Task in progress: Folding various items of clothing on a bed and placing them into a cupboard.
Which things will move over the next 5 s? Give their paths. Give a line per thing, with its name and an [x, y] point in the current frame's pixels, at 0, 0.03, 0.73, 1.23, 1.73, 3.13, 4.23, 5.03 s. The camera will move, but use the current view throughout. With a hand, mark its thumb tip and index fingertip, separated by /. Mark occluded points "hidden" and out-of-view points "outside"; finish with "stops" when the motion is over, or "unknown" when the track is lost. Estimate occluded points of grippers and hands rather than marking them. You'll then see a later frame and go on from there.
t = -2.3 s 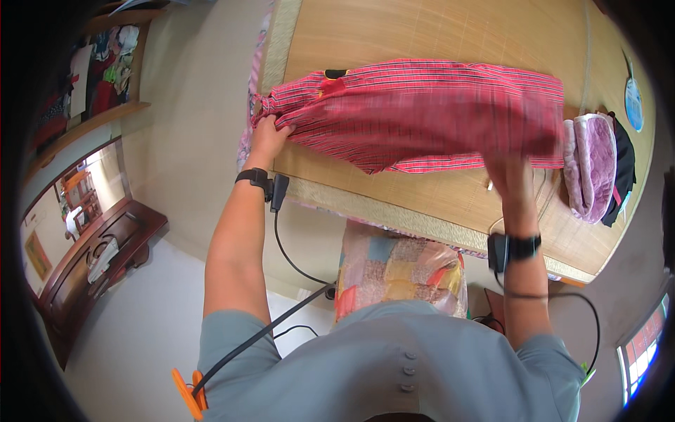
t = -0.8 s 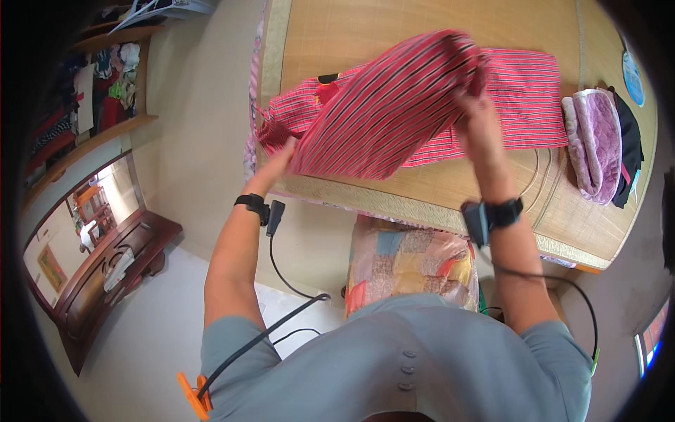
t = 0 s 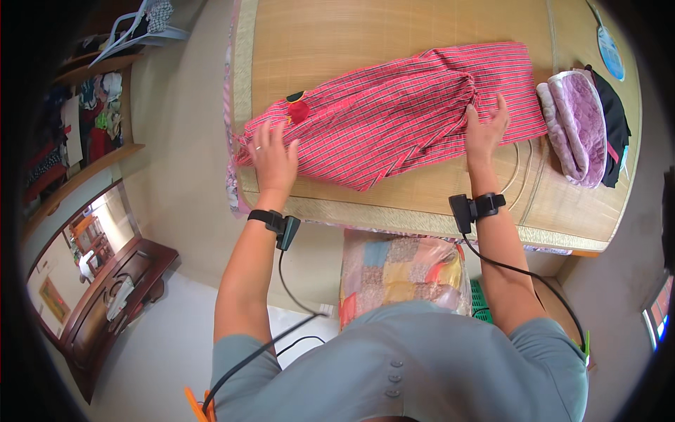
red striped garment: [390, 116] [391, 116] [393, 116] [394, 111] [436, 105] [452, 130] [445, 152] [444, 144]
left hand: [295, 141]/[283, 123] [304, 138]/[292, 117] [286, 138]/[257, 131] [291, 146]/[285, 142] [415, 175]/[408, 136] [423, 176]/[434, 166] [389, 189]/[389, 189] [421, 198]/[435, 176]
right hand: [474, 106]/[496, 96] [469, 102]/[491, 88] [440, 87]/[452, 58] [344, 152]/[346, 136] [470, 125]/[460, 120] [416, 216]/[411, 193] [468, 232]/[478, 193] [433, 228]/[436, 195]

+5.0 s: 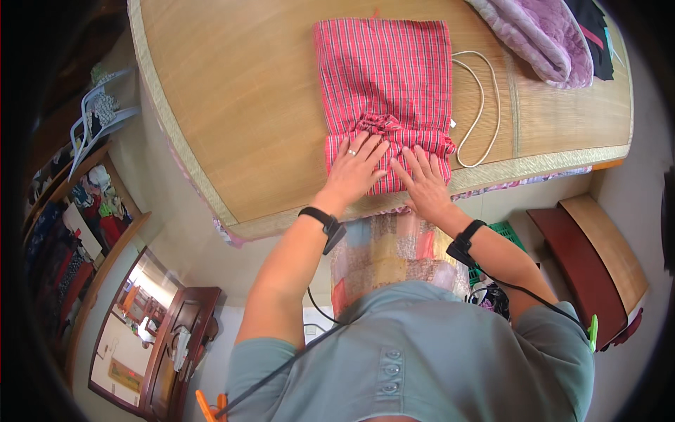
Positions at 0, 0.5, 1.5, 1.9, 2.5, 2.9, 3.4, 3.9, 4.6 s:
red striped garment: [385, 103] [383, 100] [381, 63] [381, 64] [380, 66] [358, 132] [379, 132] [406, 204] [396, 326]
left hand: [382, 171]/[386, 142] [368, 126]/[375, 124] [377, 90]/[366, 50] unknown
right hand: [410, 196]/[395, 163] [427, 162]/[405, 134] [389, 73]/[390, 40] [394, 71]/[395, 38] [396, 97]/[372, 72] [381, 140]/[363, 109] [420, 136]/[399, 124] [438, 224]/[473, 130] [423, 330]/[425, 320]

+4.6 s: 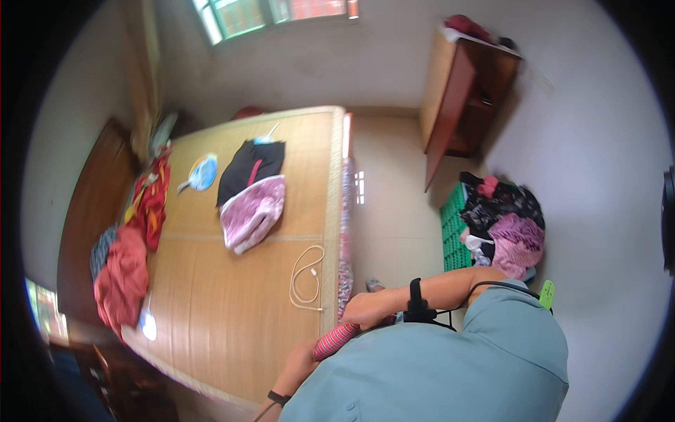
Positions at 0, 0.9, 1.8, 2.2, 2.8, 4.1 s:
red striped garment: [335, 341] [404, 258] [398, 203] [384, 197] [380, 182] [319, 163]
purple quilted cloth: [253, 213] [253, 213] [253, 213] [260, 210] [297, 225] [306, 218]
left hand: [335, 358]/[332, 343] [416, 260]/[412, 246] [294, 237]/[283, 236] [273, 219]/[275, 226] [312, 250]/[313, 255] [328, 244]/[325, 244]
right hand: [364, 326]/[356, 323] [435, 241]/[424, 213] [425, 198]/[420, 194] [407, 190]/[405, 188] [394, 171]/[391, 169] [338, 201]/[321, 196]

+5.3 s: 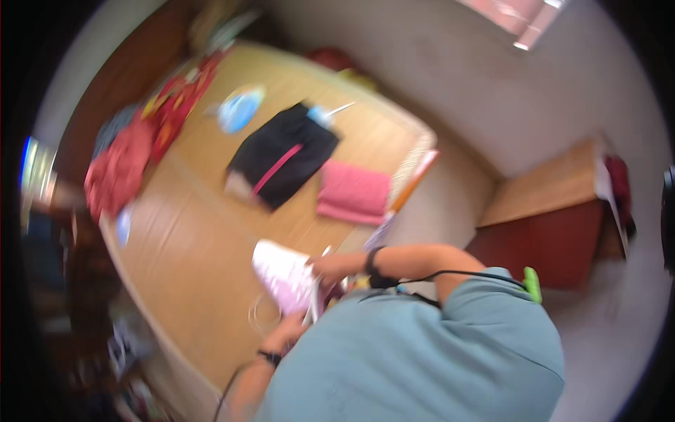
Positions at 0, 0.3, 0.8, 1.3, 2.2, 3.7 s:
purple quilted cloth: [285, 276] [306, 278] [311, 267] [204, 229] [251, 291] [288, 313]
left hand: [318, 323]/[319, 308] [283, 306]/[289, 295] [260, 281]/[262, 260] [151, 302]/[131, 258] [219, 313]/[207, 315] [276, 341]/[265, 319]
right hand: [325, 281]/[323, 276] [332, 272]/[327, 269] [328, 237]/[329, 232] [226, 152]/[220, 140] [293, 227]/[291, 225] [325, 266]/[309, 265]

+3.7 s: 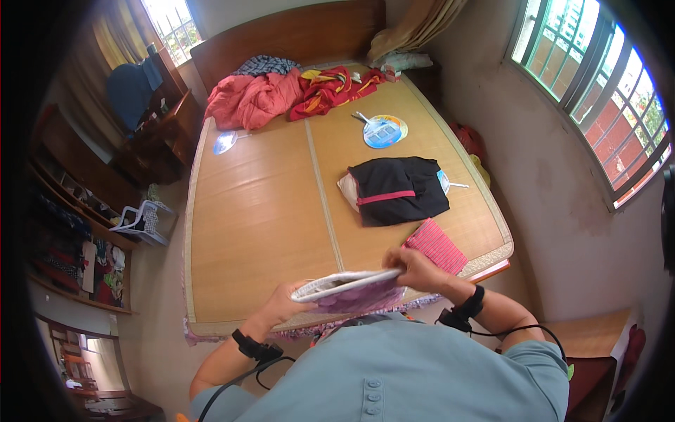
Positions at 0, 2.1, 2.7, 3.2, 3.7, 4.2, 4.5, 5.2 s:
purple quilted cloth: [350, 292] [362, 316] [358, 306] [356, 279] [364, 314] [364, 303] [371, 286] [361, 275]
left hand: [318, 307]/[321, 286] [314, 317]/[308, 291] [314, 347]/[320, 296] [311, 303]/[310, 273] [318, 303]/[322, 278] [311, 315]/[331, 300] [331, 301]/[328, 282] [358, 269]/[360, 267]
right hand: [398, 279]/[388, 270] [409, 294]/[403, 273] [406, 299]/[395, 285] [416, 251]/[402, 254] [404, 290]/[398, 283] [406, 310]/[401, 290] [413, 288]/[407, 279] [399, 313]/[394, 285]

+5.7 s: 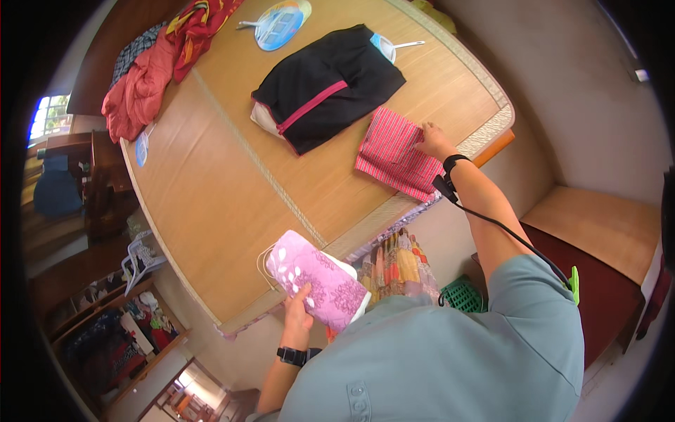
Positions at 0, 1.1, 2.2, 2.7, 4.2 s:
red striped garment: [399, 154] [355, 221] [489, 336] [488, 402] [442, 355]
purple quilted cloth: [316, 281] [312, 214] [549, 321] [521, 368] [485, 386]
left hand: [308, 285]/[303, 274] [327, 228]/[326, 219] [499, 353]/[515, 324] [489, 392]/[509, 363] [502, 348]/[487, 345]
right hand: [417, 146]/[424, 125] [390, 254]/[390, 194] [472, 370]/[495, 339] [491, 420]/[528, 402] [488, 420]/[504, 420]

